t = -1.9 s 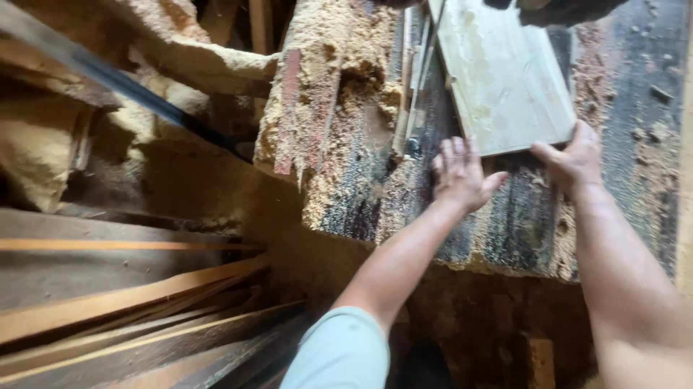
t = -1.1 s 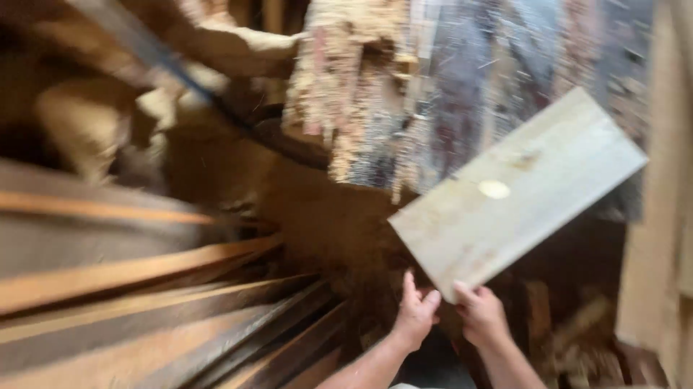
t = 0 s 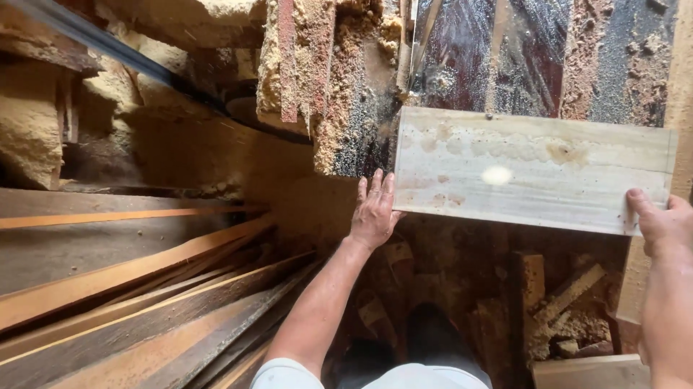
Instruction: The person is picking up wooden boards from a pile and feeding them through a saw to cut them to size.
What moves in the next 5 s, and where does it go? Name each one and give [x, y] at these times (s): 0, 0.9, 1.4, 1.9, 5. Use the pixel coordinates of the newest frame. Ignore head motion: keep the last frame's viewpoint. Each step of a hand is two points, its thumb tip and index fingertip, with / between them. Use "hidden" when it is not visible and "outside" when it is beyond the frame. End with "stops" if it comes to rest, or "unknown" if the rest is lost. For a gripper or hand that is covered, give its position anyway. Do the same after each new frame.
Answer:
pale wooden board: [533, 171] [539, 152] [540, 150] [539, 147] [553, 68]
left hand: [403, 214]/[390, 175] [406, 198]/[394, 161] [406, 196]/[394, 159] [405, 191]/[394, 156] [439, 111]/[450, 121]
right hand: [631, 188]/[649, 201] [636, 168]/[681, 180] stops

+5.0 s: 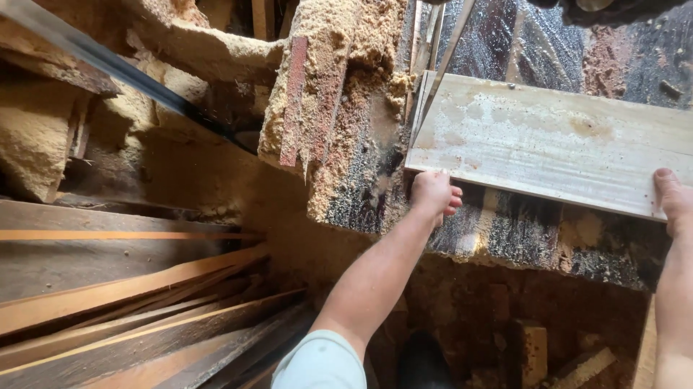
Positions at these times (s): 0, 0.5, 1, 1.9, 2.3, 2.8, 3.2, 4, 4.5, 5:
pale wooden board: [558, 146] [560, 130] [574, 129] [495, 290] [480, 263] [529, 275] [536, 245] [537, 230] [537, 225] [540, 213]
left hand: [440, 173]/[450, 184] [446, 156]/[459, 168] [466, 140]/[470, 152] [353, 277]/[344, 281] [359, 297]/[336, 268] [383, 298]/[373, 262] [385, 269]/[384, 229] [387, 258]/[387, 219] [387, 251]/[387, 212] [389, 239]/[389, 201]

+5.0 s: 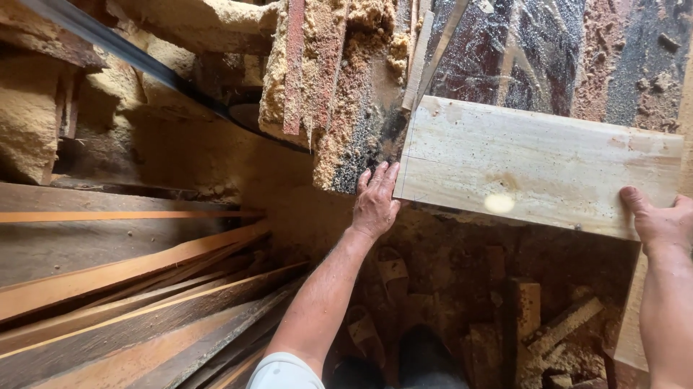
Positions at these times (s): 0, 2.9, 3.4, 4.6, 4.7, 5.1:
pale wooden board: [540, 168] [554, 92] [551, 111] outside outside outside
left hand: [394, 202]/[394, 164] [453, 119]/[460, 129] [483, 136]/[478, 134] outside outside outside
right hand: [624, 182]/[685, 198] [638, 96]/outside [649, 150]/[692, 172] outside outside outside

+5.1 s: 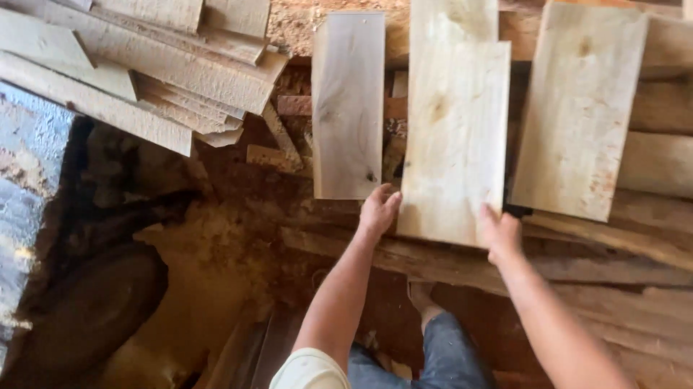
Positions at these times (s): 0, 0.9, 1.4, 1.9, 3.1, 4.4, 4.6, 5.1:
pale wooden board: [455, 143] [464, 83] [464, 83] [464, 83] hidden hidden hidden hidden
pale wooden board with dark knot: [349, 106] [353, 152] [304, 342] outside [27, 314] [32, 298] [30, 299] [22, 295]
left hand: [397, 195]/[387, 189] [339, 224]/[348, 218] outside outside outside outside/[66, 379] outside/[63, 380] [39, 387]/[62, 374]
right hand: [482, 206]/[487, 220] [474, 304]/[464, 304] [344, 324]/[338, 337] outside [37, 341]/[66, 337] [50, 317]/[72, 314] [48, 317]/[70, 315] [33, 318]/[58, 315]

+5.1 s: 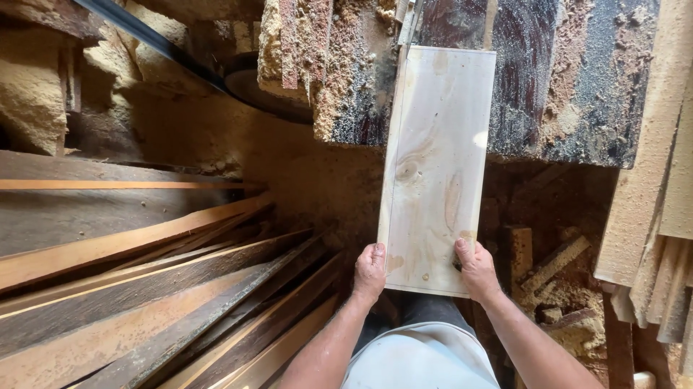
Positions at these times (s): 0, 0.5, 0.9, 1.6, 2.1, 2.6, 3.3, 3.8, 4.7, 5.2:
pale wooden board with dark knot: [437, 169] [437, 170] [435, 173] [438, 157] [439, 146] [439, 132] [442, 117] [444, 106] [447, 83] [448, 74]
left hand: [379, 245]/[386, 250] [376, 246]/[383, 254] [377, 250]/[383, 255] [378, 233]/[385, 239] [379, 222]/[386, 228] [379, 209]/[386, 215] [382, 194]/[389, 201] [385, 182]/[391, 190] [386, 161]/[392, 173] [388, 149]/[394, 163]
right hand: [459, 234]/[457, 245] [457, 237]/[455, 248] [456, 239]/[455, 250] [457, 222]/[456, 233] [457, 209]/[457, 222] [459, 196]/[458, 209] [462, 180]/[460, 193] [464, 169]/[462, 182] [436, 197]/[478, 153] [435, 205]/[472, 148]

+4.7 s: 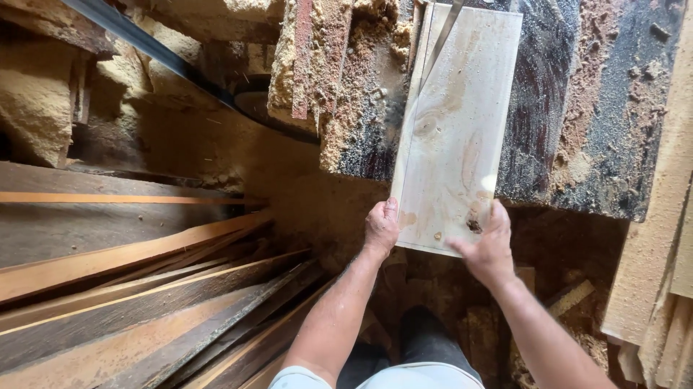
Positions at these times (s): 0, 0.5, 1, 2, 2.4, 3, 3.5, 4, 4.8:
pale wooden board with dark knot: [458, 128] [460, 119] [461, 106] [461, 84] [463, 75] [465, 64] [466, 52] [467, 45] [469, 31]
left hand: [391, 199]/[396, 211] [394, 188]/[399, 201] [403, 188]/[394, 187] [402, 195]/[393, 166] [403, 185]/[395, 157] [403, 171]/[396, 142] [406, 159]/[398, 131] [408, 151]/[398, 127] [413, 134]/[402, 119]
right hand: [441, 244]/[486, 200] [439, 250]/[480, 195] [442, 237]/[483, 182] [444, 209]/[485, 154] [447, 199]/[488, 145] [449, 183]/[490, 129] [449, 172]/[487, 120] [447, 163]/[476, 115] [450, 145]/[481, 96]

